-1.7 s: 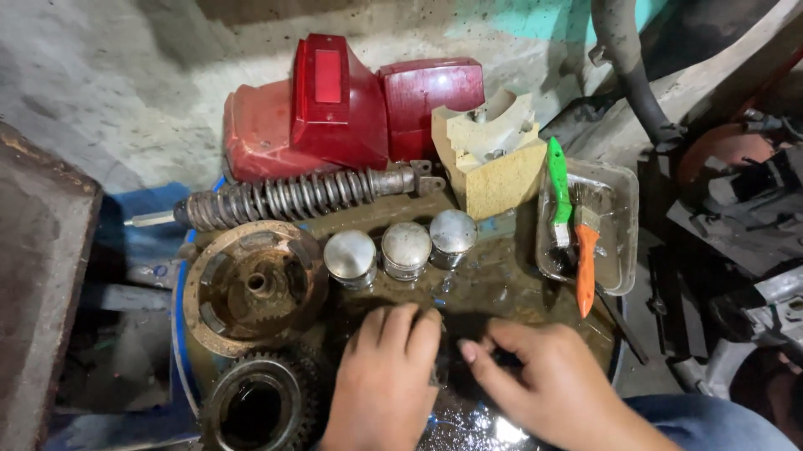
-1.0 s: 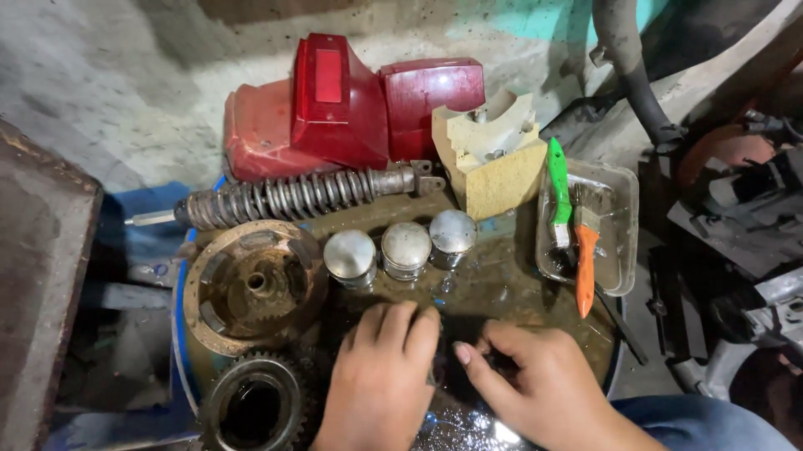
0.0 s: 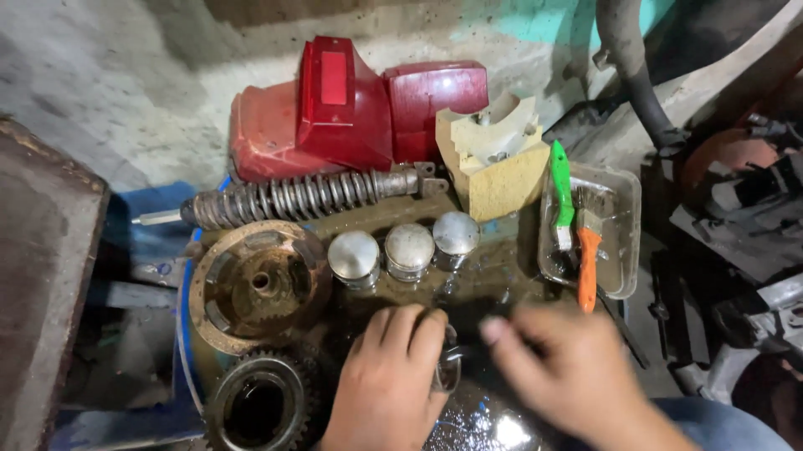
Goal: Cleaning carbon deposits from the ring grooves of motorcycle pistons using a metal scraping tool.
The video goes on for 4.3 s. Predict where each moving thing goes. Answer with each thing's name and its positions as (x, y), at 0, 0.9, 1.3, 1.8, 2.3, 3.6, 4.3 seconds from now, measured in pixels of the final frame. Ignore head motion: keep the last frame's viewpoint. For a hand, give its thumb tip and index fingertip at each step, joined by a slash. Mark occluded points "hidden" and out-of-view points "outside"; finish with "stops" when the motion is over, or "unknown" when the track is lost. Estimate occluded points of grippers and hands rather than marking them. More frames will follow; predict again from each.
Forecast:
hollow metal piston: (442, 358) (435, 353) (439, 355) (441, 359) (441, 359) (436, 351) (430, 346)
black-handled wire brush: (479, 347) (468, 349) (483, 346) (496, 343) (494, 358) stops
left hand: (434, 392)/(439, 321) (432, 391)/(431, 319) (433, 394)/(433, 319) (437, 395)/(442, 321) (432, 391)/(438, 321) (426, 388)/(432, 313) (418, 376)/(422, 311)
right hand: (488, 330)/(529, 364) (474, 342)/(515, 360) (491, 332)/(535, 359) (506, 318)/(549, 350) (469, 361)/(489, 363) (469, 356)/(488, 361) (473, 353)/(493, 363)

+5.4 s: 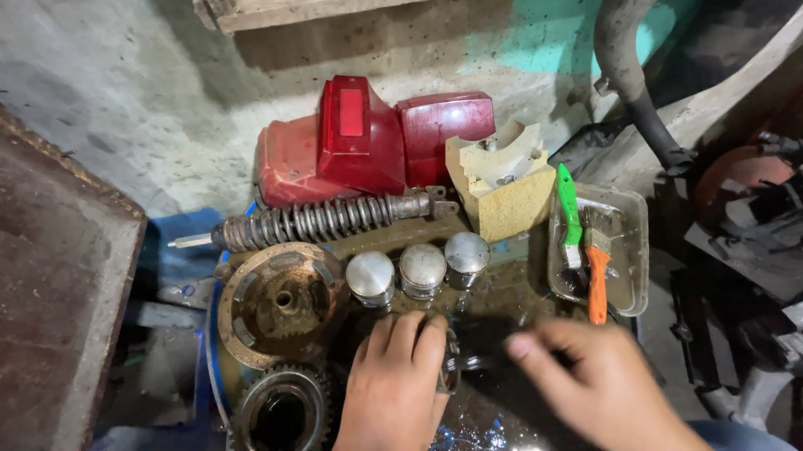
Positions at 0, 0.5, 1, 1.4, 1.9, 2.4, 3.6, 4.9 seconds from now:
black-handled wire brush: (502, 360) (492, 362) (508, 357) (523, 354) (515, 372) (523, 359) (504, 376) (500, 369)
right hand: (513, 348)/(528, 366) (502, 354)/(515, 369) (521, 343)/(543, 371) (542, 326)/(559, 363) (495, 368)/(507, 378) (544, 330)/(540, 356) (478, 379)/(493, 380) (513, 362)/(511, 361)

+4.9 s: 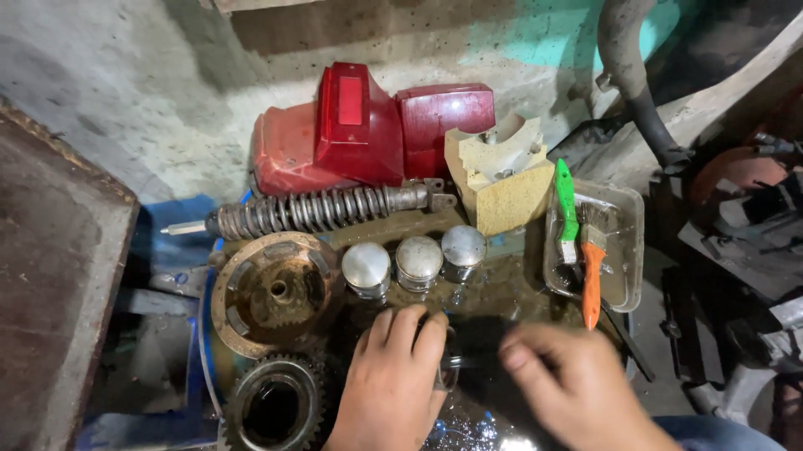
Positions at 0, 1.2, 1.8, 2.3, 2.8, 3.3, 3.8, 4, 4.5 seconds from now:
hollow metal piston: (444, 361) (439, 352) (448, 361) (446, 365) (456, 378) (445, 364) (433, 350) (436, 352) (452, 369)
black-handled wire brush: (493, 360) (488, 356) (504, 364) (500, 357) (489, 376) (501, 369) (507, 340) (553, 315) (602, 282)
left hand: (434, 393)/(438, 322) (428, 379)/(430, 315) (441, 395)/(447, 325) (445, 392)/(449, 329) (451, 406)/(460, 349) (462, 381)/(447, 329) (443, 338)/(430, 313) (452, 347)/(431, 312) (464, 355)/(452, 328)
right hand: (507, 353)/(504, 352) (500, 350)/(500, 362) (488, 358)/(501, 366) (509, 342)/(567, 374) (475, 383)/(514, 393) (512, 371)/(555, 385) (517, 351)/(558, 348) (585, 321)/(599, 321) (640, 285)/(634, 303)

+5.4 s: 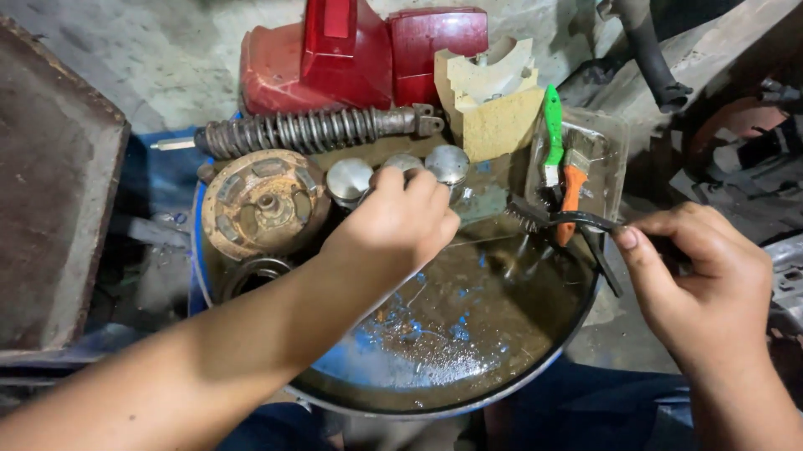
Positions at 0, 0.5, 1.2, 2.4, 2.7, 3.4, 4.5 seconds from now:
hollow metal piston: (420, 233) (419, 219) (408, 253) (410, 268) (418, 263) (431, 271) (437, 282)
black-handled wire brush: (595, 222) (562, 237) (509, 222) (524, 221) (524, 220) (583, 230) (481, 312)
left hand: (412, 223)/(422, 216) (406, 267)/(415, 204) (448, 269)/(416, 222) (460, 277)/(424, 233) (461, 276)/(434, 239) (449, 290)/(435, 239) (455, 314)/(447, 254)
right hand: (624, 226)/(628, 241) (585, 249)/(593, 248) (520, 233)/(522, 229) (556, 225)/(545, 228) (556, 224)/(546, 226) (646, 204)/(631, 207) (497, 332)/(490, 315)

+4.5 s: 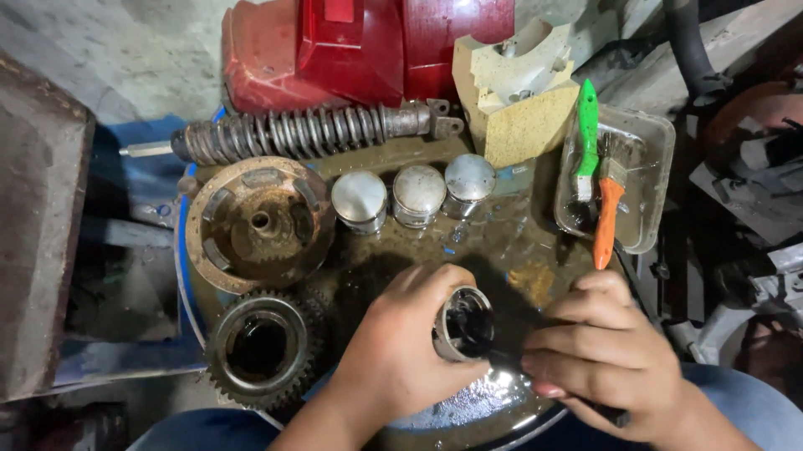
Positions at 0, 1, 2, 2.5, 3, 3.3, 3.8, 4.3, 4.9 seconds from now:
hollow metal piston: (462, 323) (458, 321) (455, 322) (456, 320) (448, 316) (452, 315) (448, 314) (451, 318) (459, 317)
black-handled wire brush: (517, 366) (513, 366) (500, 366) (501, 362) (518, 361) (507, 362) (507, 362) (522, 356) (518, 332)
left hand: (483, 361)/(474, 291) (476, 360)/(468, 293) (473, 362)/(466, 290) (473, 357)/(465, 289) (463, 355)/(459, 283) (455, 348)/(462, 285) (458, 338)/(457, 289) (472, 348)/(459, 291) (479, 344)/(470, 290)
right hand: (537, 393)/(526, 369) (530, 386)/(516, 358) (516, 402)/(507, 375) (516, 405)/(510, 378) (537, 410)/(532, 379) (521, 414)/(522, 398) (531, 407)/(522, 388) (552, 383)/(533, 355) (531, 364)/(522, 340)

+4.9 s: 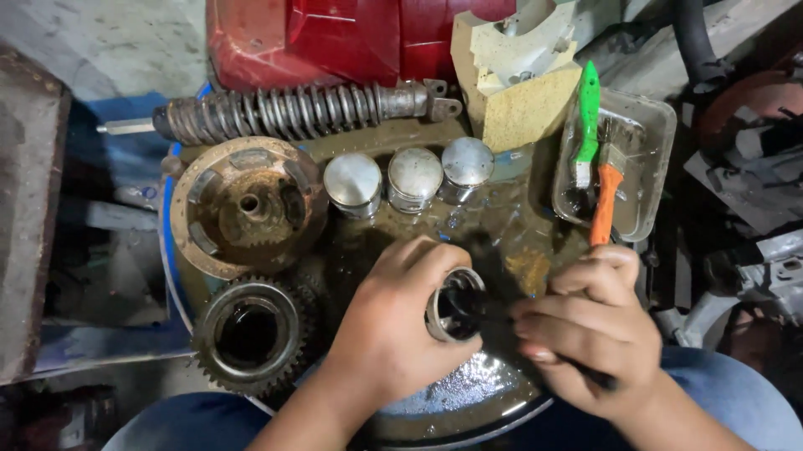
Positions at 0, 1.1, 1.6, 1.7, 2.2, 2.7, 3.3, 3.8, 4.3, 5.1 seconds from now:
hollow metal piston: (454, 304) (456, 312) (438, 294) (440, 289) (454, 310) (476, 332) (475, 332) (474, 326) (474, 326) (467, 316)
black-handled wire brush: (514, 321) (504, 356) (551, 337) (611, 290) (650, 258) (519, 372) (498, 371) (504, 365) (519, 366) (511, 362)
left hand: (474, 332)/(466, 278) (473, 330)/(467, 295) (465, 321)/(455, 282) (465, 310)/(452, 280) (490, 336)/(474, 303) (497, 367)/(490, 305) (491, 364)/(491, 305) (496, 361)/(489, 304) (501, 355)/(490, 310) (485, 348)/(480, 292)
right hand: (527, 353)/(518, 329) (516, 374)/(506, 349) (605, 390)/(580, 354) (701, 322)/(670, 326) (751, 296)/(718, 281) (561, 403)/(536, 397) (522, 406)/(500, 393) (526, 390)/(504, 367) (553, 399)/(524, 384) (552, 404)/(514, 374)

